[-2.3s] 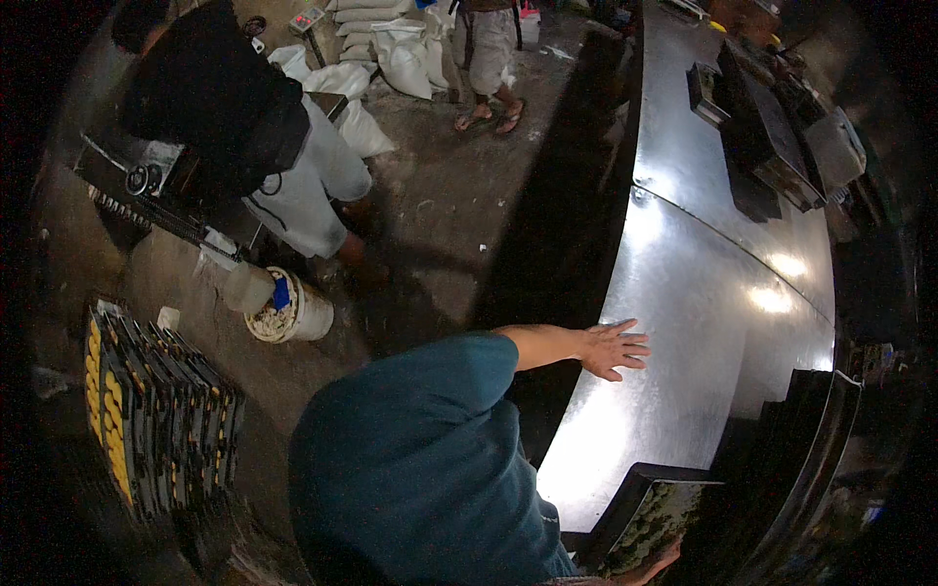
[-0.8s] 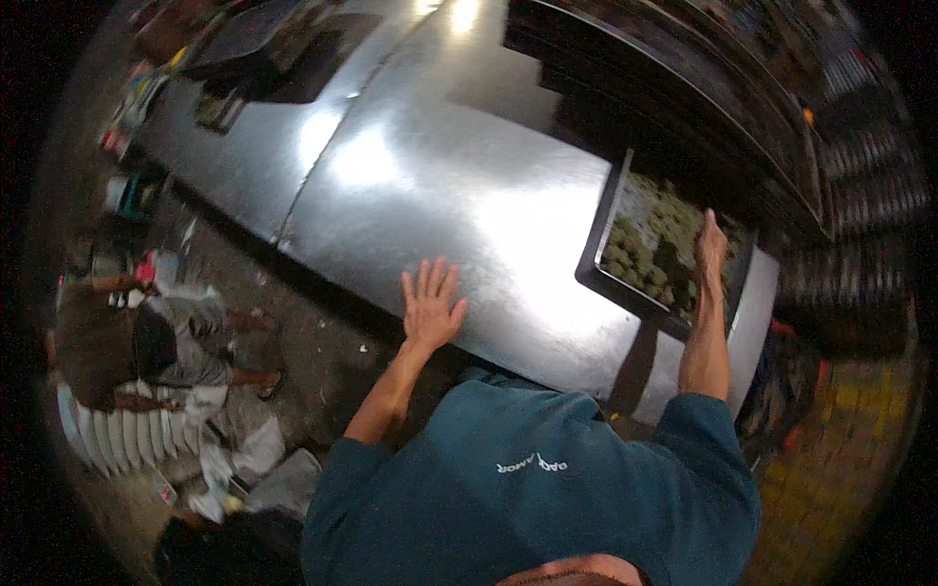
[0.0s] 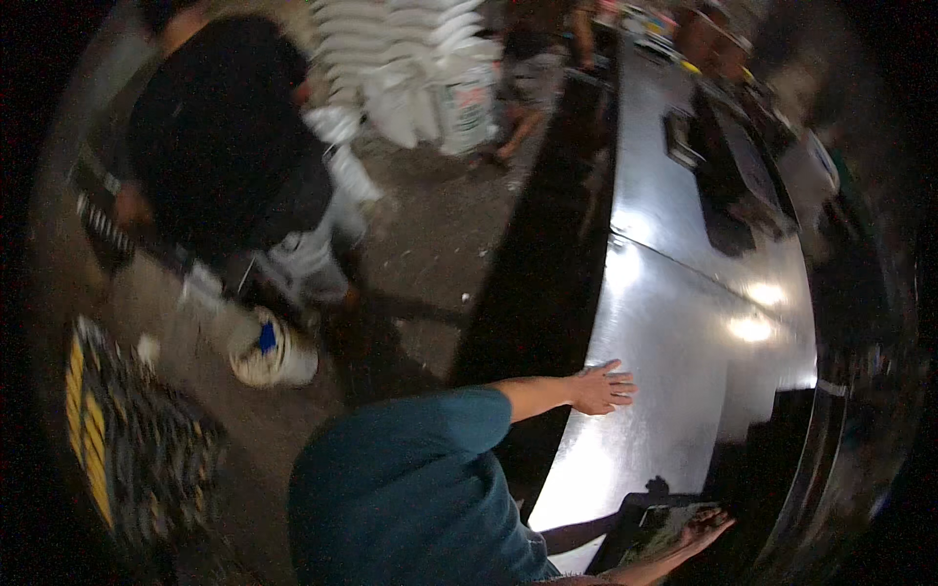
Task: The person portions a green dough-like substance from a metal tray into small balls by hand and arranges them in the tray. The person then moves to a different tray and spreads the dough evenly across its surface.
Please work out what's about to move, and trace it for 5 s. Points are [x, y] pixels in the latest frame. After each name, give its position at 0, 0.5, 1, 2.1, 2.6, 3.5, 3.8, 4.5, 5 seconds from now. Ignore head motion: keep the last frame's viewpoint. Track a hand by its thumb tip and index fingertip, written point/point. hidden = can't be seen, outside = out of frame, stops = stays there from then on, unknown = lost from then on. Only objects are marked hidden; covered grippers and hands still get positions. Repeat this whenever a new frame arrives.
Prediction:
left hand: [612, 411]/[629, 401] [499, 464]/[501, 453] [423, 464]/[427, 457] [458, 548]/[467, 539] [565, 450]/[579, 441] [574, 451]/[600, 434] stops
right hand: [731, 514]/[720, 507] [680, 450]/[677, 441] [576, 355]/[553, 370] outside/[627, 575] outside [654, 547]/[663, 545] [680, 562]/[670, 564] [669, 567]/[658, 581] [669, 577]/[651, 584]

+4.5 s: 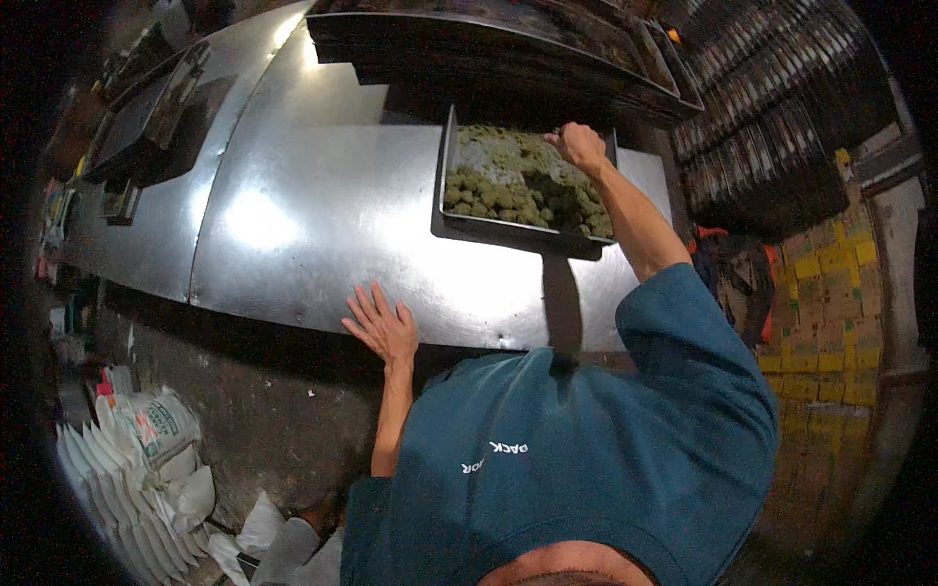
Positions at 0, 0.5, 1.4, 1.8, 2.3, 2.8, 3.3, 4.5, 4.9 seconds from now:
left hand: [399, 304]/[373, 285] [396, 303]/[370, 284] [534, 286]/[517, 258] [490, 265]/[461, 242] [405, 374]/[423, 368] [449, 274]/[436, 250] [734, 325]/[749, 340] [698, 86]/[692, 87] [645, 39]/[641, 42]
right hand: [549, 141]/[569, 148] [560, 141]/[571, 157] [594, 136]/[581, 143] [556, 160]/[554, 153] [543, 288]/[562, 276] [626, 364]/[635, 336] [723, 354]/[733, 335] [720, 162]/[721, 165] [661, 69]/[658, 69]

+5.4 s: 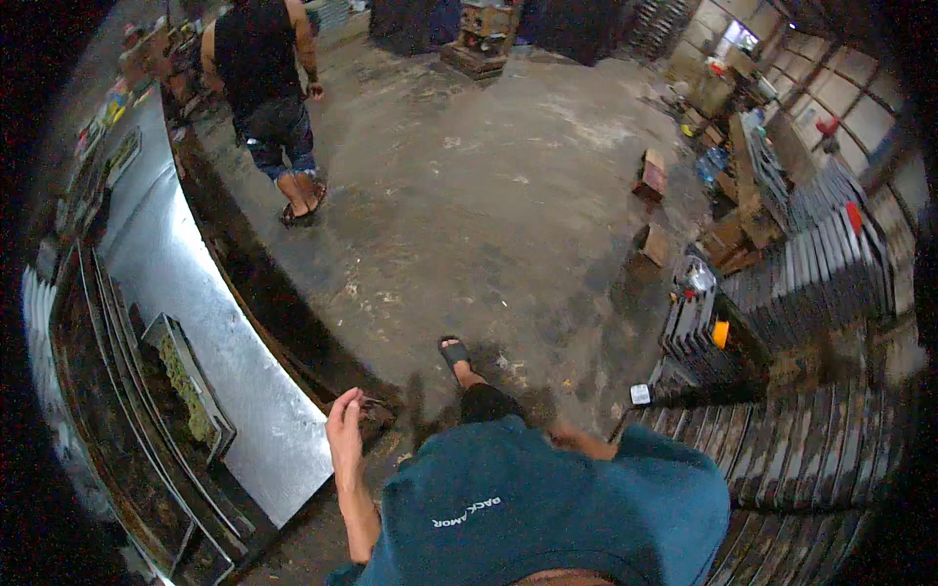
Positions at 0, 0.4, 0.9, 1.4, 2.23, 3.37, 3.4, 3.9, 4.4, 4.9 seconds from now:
stack of large dark baking pans: [120, 432] [120, 432] [120, 432] [113, 420] [117, 454] [109, 457] stops
left hand: [354, 399]/[357, 388] [308, 343]/[308, 336] [207, 384]/[201, 388] [158, 419]/[128, 437] [143, 487]/[134, 504] [209, 438]/[212, 448] [209, 433]/[212, 442] [265, 444]/[267, 455] [348, 438]/[355, 446] [411, 429]/[412, 434]
right hand: [545, 435]/[543, 433] [445, 256]/[443, 254] [265, 248]/[261, 246] [116, 319]/[87, 315] [98, 378]/[77, 378] [173, 400]/[159, 394] [180, 403]/[165, 395] [188, 417]/[179, 403] [199, 458]/[189, 450] [182, 395]/[181, 391]

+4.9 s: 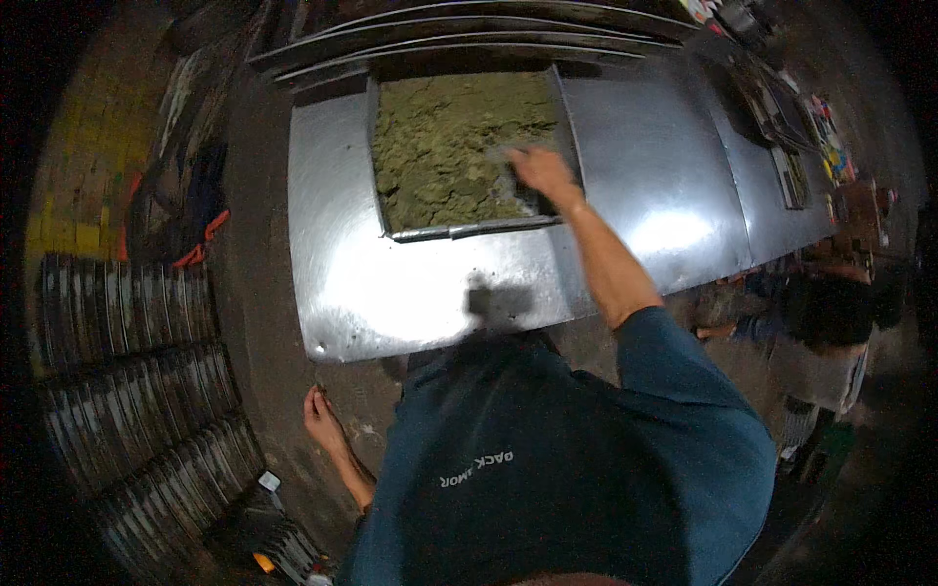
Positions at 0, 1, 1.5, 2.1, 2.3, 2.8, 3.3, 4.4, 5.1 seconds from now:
left hand: [317, 394]/[316, 386] [412, 418]/[416, 418] [447, 407]/[450, 406] [443, 407]/[447, 405] [432, 410]/[437, 407] [398, 419]/[403, 415] [410, 426]/[413, 422] [400, 434]/[401, 431] [477, 351]/[476, 330]
right hand: [492, 168]/[505, 161] [517, 162]/[521, 162] [493, 129]/[506, 136] [456, 97]/[472, 81] [441, 97]/[448, 90] [436, 91]/[438, 76] [429, 90]/[439, 88] [434, 93]/[426, 77] [488, 87]/[482, 97]

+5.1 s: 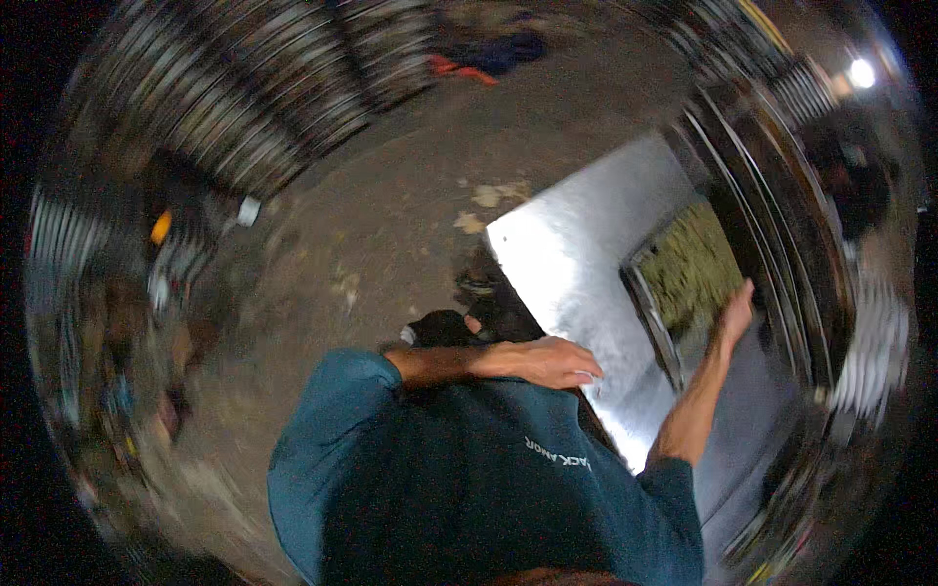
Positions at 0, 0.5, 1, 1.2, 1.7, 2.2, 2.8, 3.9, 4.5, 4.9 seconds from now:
orange plastic bowl: [161, 227] [161, 227] [161, 227] [161, 227] [161, 227] [161, 227] [163, 225] [78, 291] [70, 312] [70, 312]
black cloth rag: hidden hidden hidden [147, 248] [147, 248] [147, 248] [144, 252] [166, 348] [135, 345] [115, 280]
left hand: [579, 377]/[591, 367] [369, 362]/[366, 361] [281, 401]/[290, 389] [267, 374]/[279, 369] [213, 348]/[217, 349] [169, 303]/[171, 303] [159, 259]/[155, 253] [178, 347]/[184, 352] [144, 345]/[151, 351] [127, 274]/[128, 273]
right hand: [748, 282]/[734, 279] [738, 260]/[733, 270] [395, 211]/[407, 206] [366, 265]/[379, 263] [245, 254]/[252, 252] [176, 250]/[180, 249] [172, 221]/[174, 224] [83, 281]/[85, 282] [76, 304]/[82, 303] [121, 273]/[130, 275]

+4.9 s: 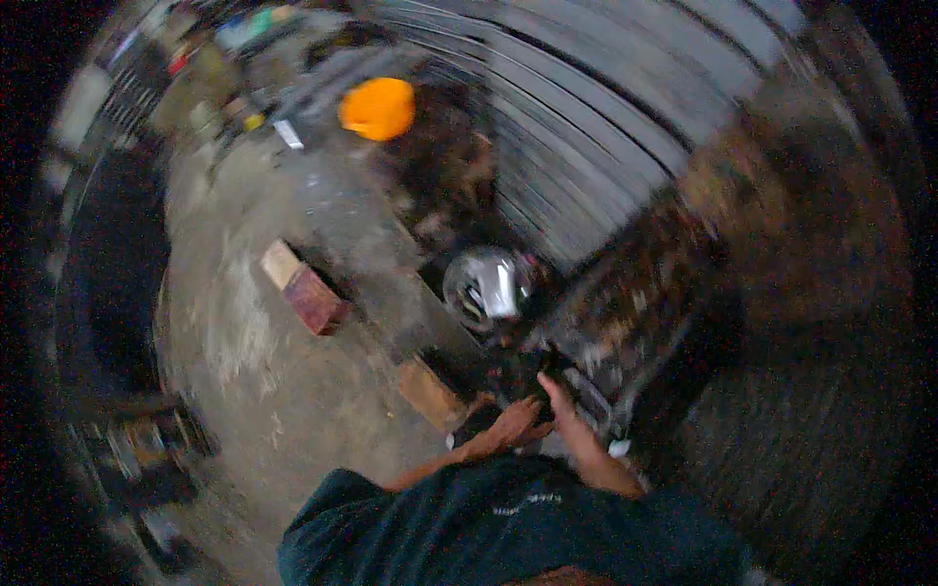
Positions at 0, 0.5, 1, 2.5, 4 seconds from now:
black cloth rag: [523, 385] [616, 514] [636, 439] [581, 549] [586, 410]
worn metal baking tray: [638, 383] [638, 383] [638, 383] [610, 466] [630, 319]
left hand: [542, 423]/[540, 403] [514, 496]/[512, 477] [525, 500]/[525, 475] [608, 452]/[608, 439] [475, 466]/[470, 448]
right hand: [536, 370]/[531, 368] [608, 500]/[614, 496] [624, 441]/[630, 437] [572, 541]/[576, 534] [587, 410]/[592, 393]

